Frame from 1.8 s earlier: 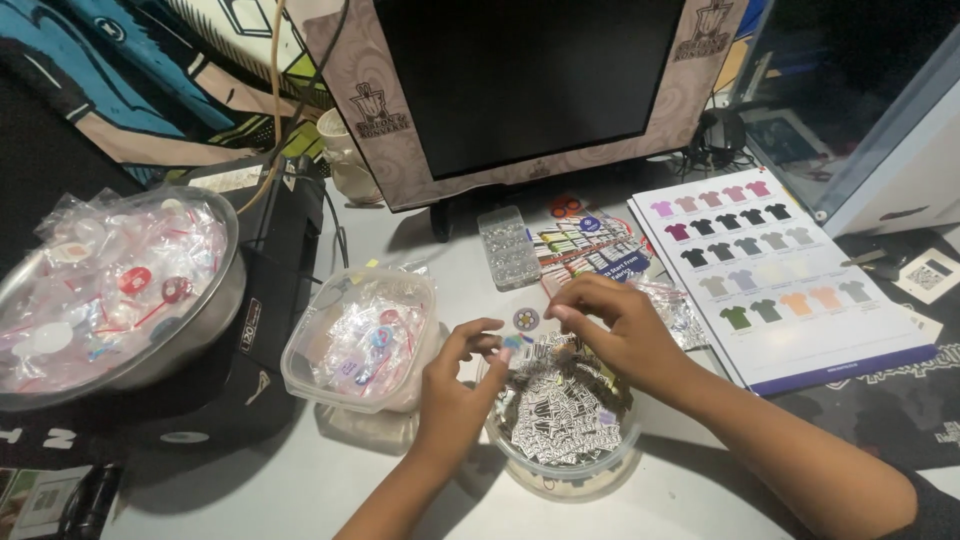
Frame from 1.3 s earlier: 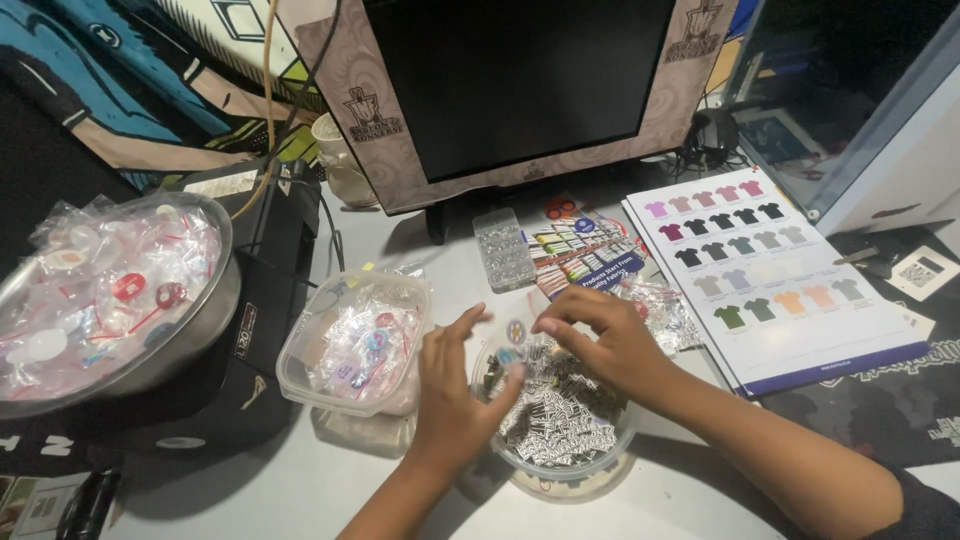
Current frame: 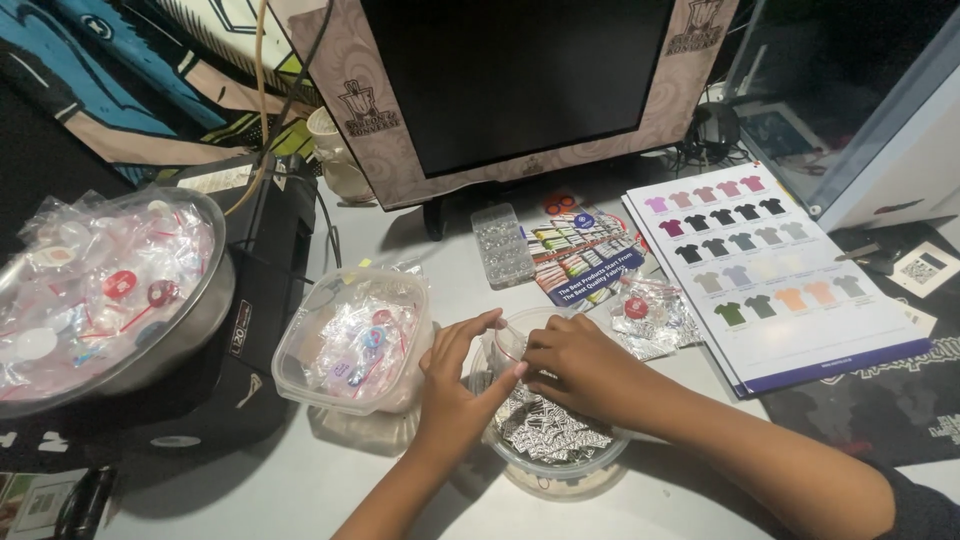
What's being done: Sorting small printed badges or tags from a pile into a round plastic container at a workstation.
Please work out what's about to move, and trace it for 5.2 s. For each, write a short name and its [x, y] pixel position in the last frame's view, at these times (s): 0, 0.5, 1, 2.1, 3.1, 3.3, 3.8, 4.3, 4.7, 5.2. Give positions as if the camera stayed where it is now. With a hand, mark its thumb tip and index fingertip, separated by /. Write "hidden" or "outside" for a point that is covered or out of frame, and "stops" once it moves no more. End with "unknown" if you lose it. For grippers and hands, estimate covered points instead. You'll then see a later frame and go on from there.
small clear zip bag with flower-patterned badge: [502, 355] [504, 357] [512, 363] [519, 366] [518, 376] [521, 378] [524, 384] [502, 372] stops
left hand: [524, 368]/[502, 317] [525, 371]/[504, 319] [538, 383]/[517, 328] [543, 384]/[525, 332] [538, 393]/[526, 341] [544, 398]/[534, 345] [550, 399]/[535, 347] [533, 390]/[512, 334] [533, 392]/[513, 337] [536, 395]/[515, 343]
right hand: [524, 388]/[530, 379] [537, 361]/[538, 362] [536, 360]/[533, 352] [567, 358]/[570, 357] [543, 369]/[539, 356] [537, 367]/[544, 366] [536, 366]/[537, 343] [563, 343]/[563, 332] [596, 423]/[613, 403] [586, 388]/[609, 389]

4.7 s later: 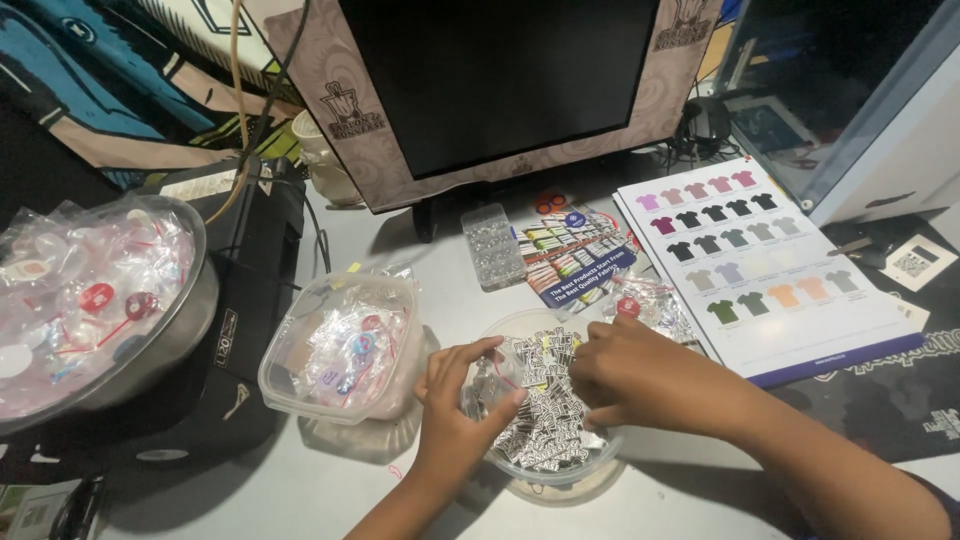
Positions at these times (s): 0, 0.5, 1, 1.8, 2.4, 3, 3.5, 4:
small clear zip bag with flower-patterned badge: [492, 378] [494, 382] [517, 392] [502, 397] [546, 364] [531, 359] [497, 382] [473, 379]
left hand: [524, 399]/[503, 343] [527, 402]/[505, 350] [539, 416]/[521, 363] [533, 414]/[510, 355] [533, 408]/[509, 344] [533, 412]/[502, 345] [519, 396]/[499, 350] [499, 383]/[472, 332]
right hand: [589, 429]/[605, 409] [578, 393]/[602, 394] [537, 385]/[540, 364] [524, 407]/[522, 397] [563, 307]/[584, 348] [549, 354]/[548, 353] [538, 400]/[513, 372] [542, 379]/[548, 365]

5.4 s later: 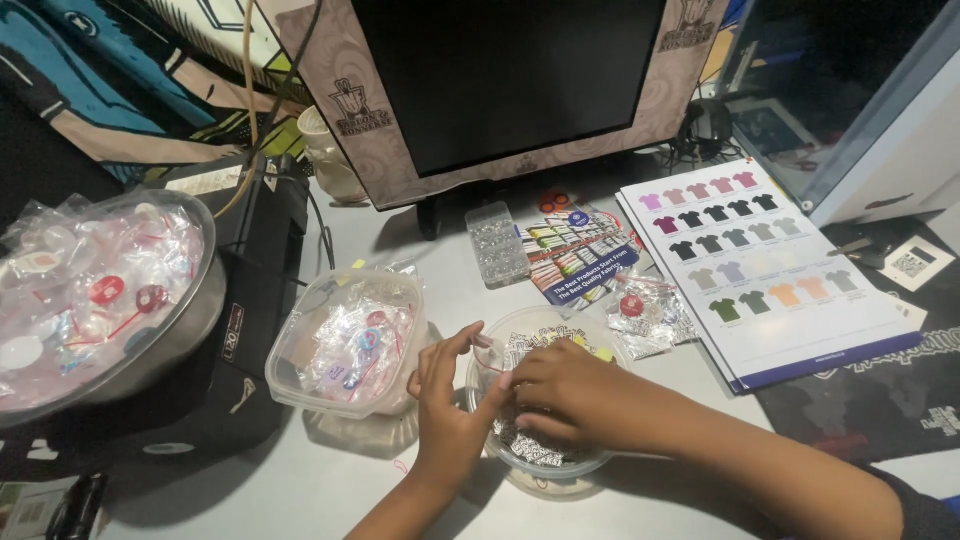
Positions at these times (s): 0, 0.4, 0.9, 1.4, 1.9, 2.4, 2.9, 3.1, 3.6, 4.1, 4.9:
small clear zip bag with flower-patterned badge: [486, 370] [486, 370] [486, 373] [484, 373] [488, 375] [491, 376] [491, 377] [492, 377] [494, 379] [506, 383] [494, 373]
left hand: [509, 377]/[482, 329] [512, 379]/[486, 331] [512, 381]/[487, 334] [510, 383]/[487, 336] [513, 383]/[486, 338] [512, 385]/[487, 341] [514, 386]/[489, 344] [515, 386]/[488, 343] [517, 386]/[493, 345] [533, 396]/[510, 349] [515, 383]/[490, 339]
right hand: [516, 428]/[528, 417] [519, 406]/[522, 399] [520, 402]/[535, 403] [553, 413]/[531, 406] [531, 413]/[535, 414] [551, 423]/[570, 415] [565, 413]/[571, 420] [564, 408]/[574, 413] [547, 402]/[562, 400] [532, 370]/[530, 370] [517, 400]/[513, 385]

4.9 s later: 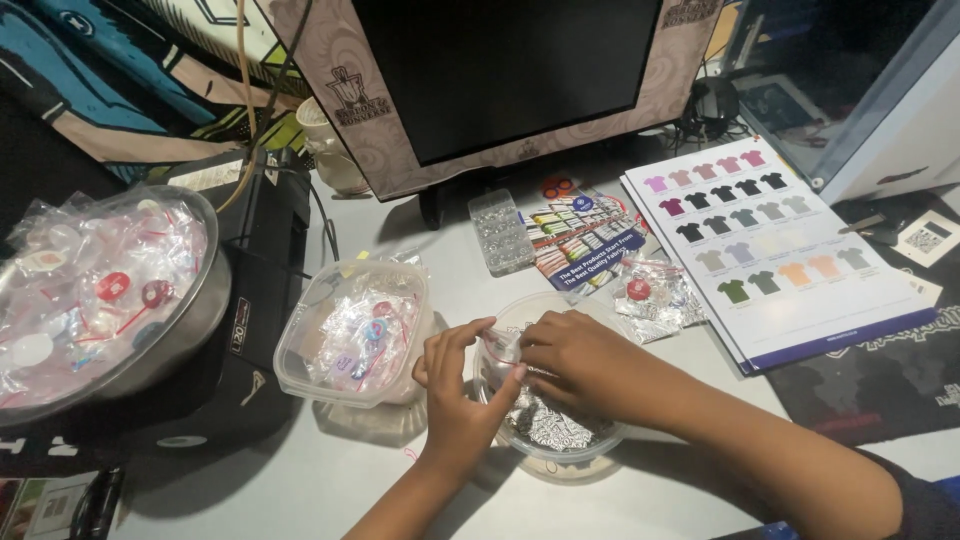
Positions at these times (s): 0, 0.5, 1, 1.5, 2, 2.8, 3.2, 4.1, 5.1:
yellow-backed sticker: hidden hidden [567, 324] [537, 345] stops
left hand: [521, 369]/[494, 326] [526, 375]/[499, 333] [526, 377]/[502, 334] [525, 376]/[502, 333] [525, 378]/[502, 335] [528, 380]/[504, 336] [532, 379]/[509, 337] [537, 380]/[514, 329] [538, 381]/[516, 333]
right hand: [523, 386]/[520, 372] [584, 335]/[579, 342] [559, 342]/[548, 323] [550, 343]/[545, 330] [574, 393]/[585, 393] [566, 378]/[577, 382] [553, 333]/[556, 340] [564, 358]/[555, 344] [556, 379]/[570, 382]

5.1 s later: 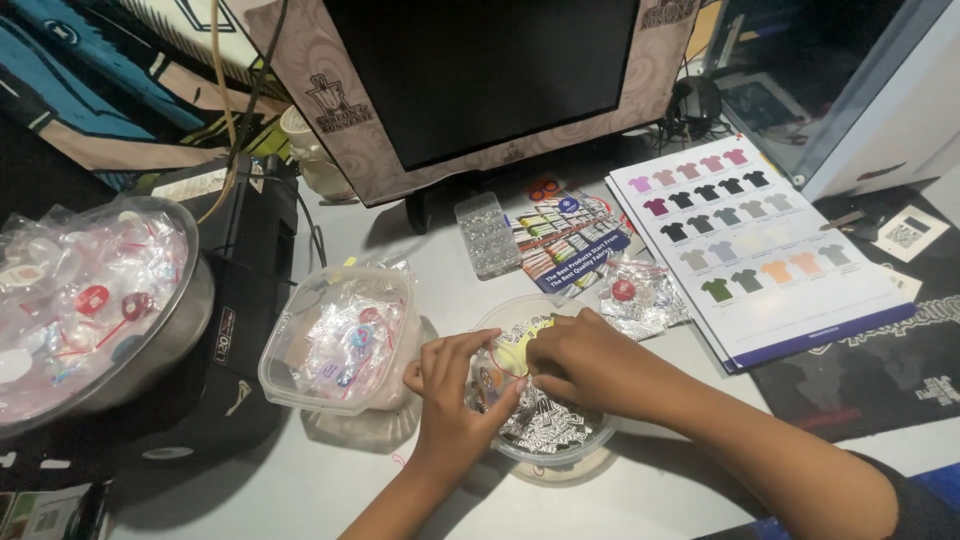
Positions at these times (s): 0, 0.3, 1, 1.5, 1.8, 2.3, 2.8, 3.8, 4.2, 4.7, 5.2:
small clear zip bag with flower-patterned badge: [494, 375] [502, 375] [517, 363] [506, 370] [506, 370] [504, 374] [499, 382] [523, 344] [523, 340] [521, 356] [589, 257]
left hand: [521, 385]/[498, 337] [527, 385]/[504, 337] [537, 370]/[513, 328] [531, 380]/[508, 334] [527, 377]/[506, 335] [528, 380]/[511, 338] [536, 380]/[507, 330] [505, 356]/[497, 336] [511, 368]/[472, 315] [527, 372]/[516, 357] [488, 355]/[505, 355]
right hand: [540, 382]/[554, 384] [529, 346]/[539, 359] [537, 321]/[539, 330] [529, 329]/[535, 275] [528, 337]/[524, 336] [521, 351]/[518, 323] [518, 367]/[517, 368] [535, 325]/[533, 338] [537, 322]/[533, 326] [533, 339]/[533, 342] [608, 261]/[607, 223]

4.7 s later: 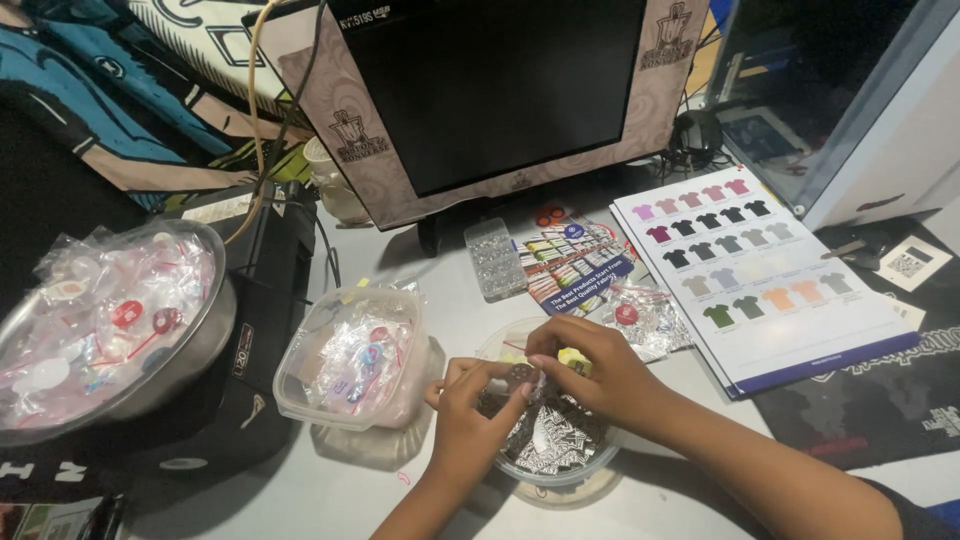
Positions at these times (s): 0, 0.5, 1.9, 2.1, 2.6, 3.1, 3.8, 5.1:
small clear zip bag with flower-patterned badge: [522, 375] [585, 281] [622, 322] stops
small clear zip bag with blue and purple badges: hidden hidden [354, 343] [360, 328] [541, 383] [529, 375] [542, 392] [530, 399]
left hand: [529, 392]/[519, 377] [491, 373]/[508, 375] [360, 357]/[351, 338] [369, 335]/[356, 301] [543, 409]/[532, 366] [535, 390]/[526, 353] [557, 419]/[545, 371] [544, 411]/[531, 375]
right hand: [534, 359]/[535, 361] [607, 285]/[605, 249] [596, 333]/[593, 301] [594, 333]/[589, 303] [567, 385]/[570, 385] [569, 377]/[575, 380] [558, 401]/[569, 404] [539, 406]/[534, 413]

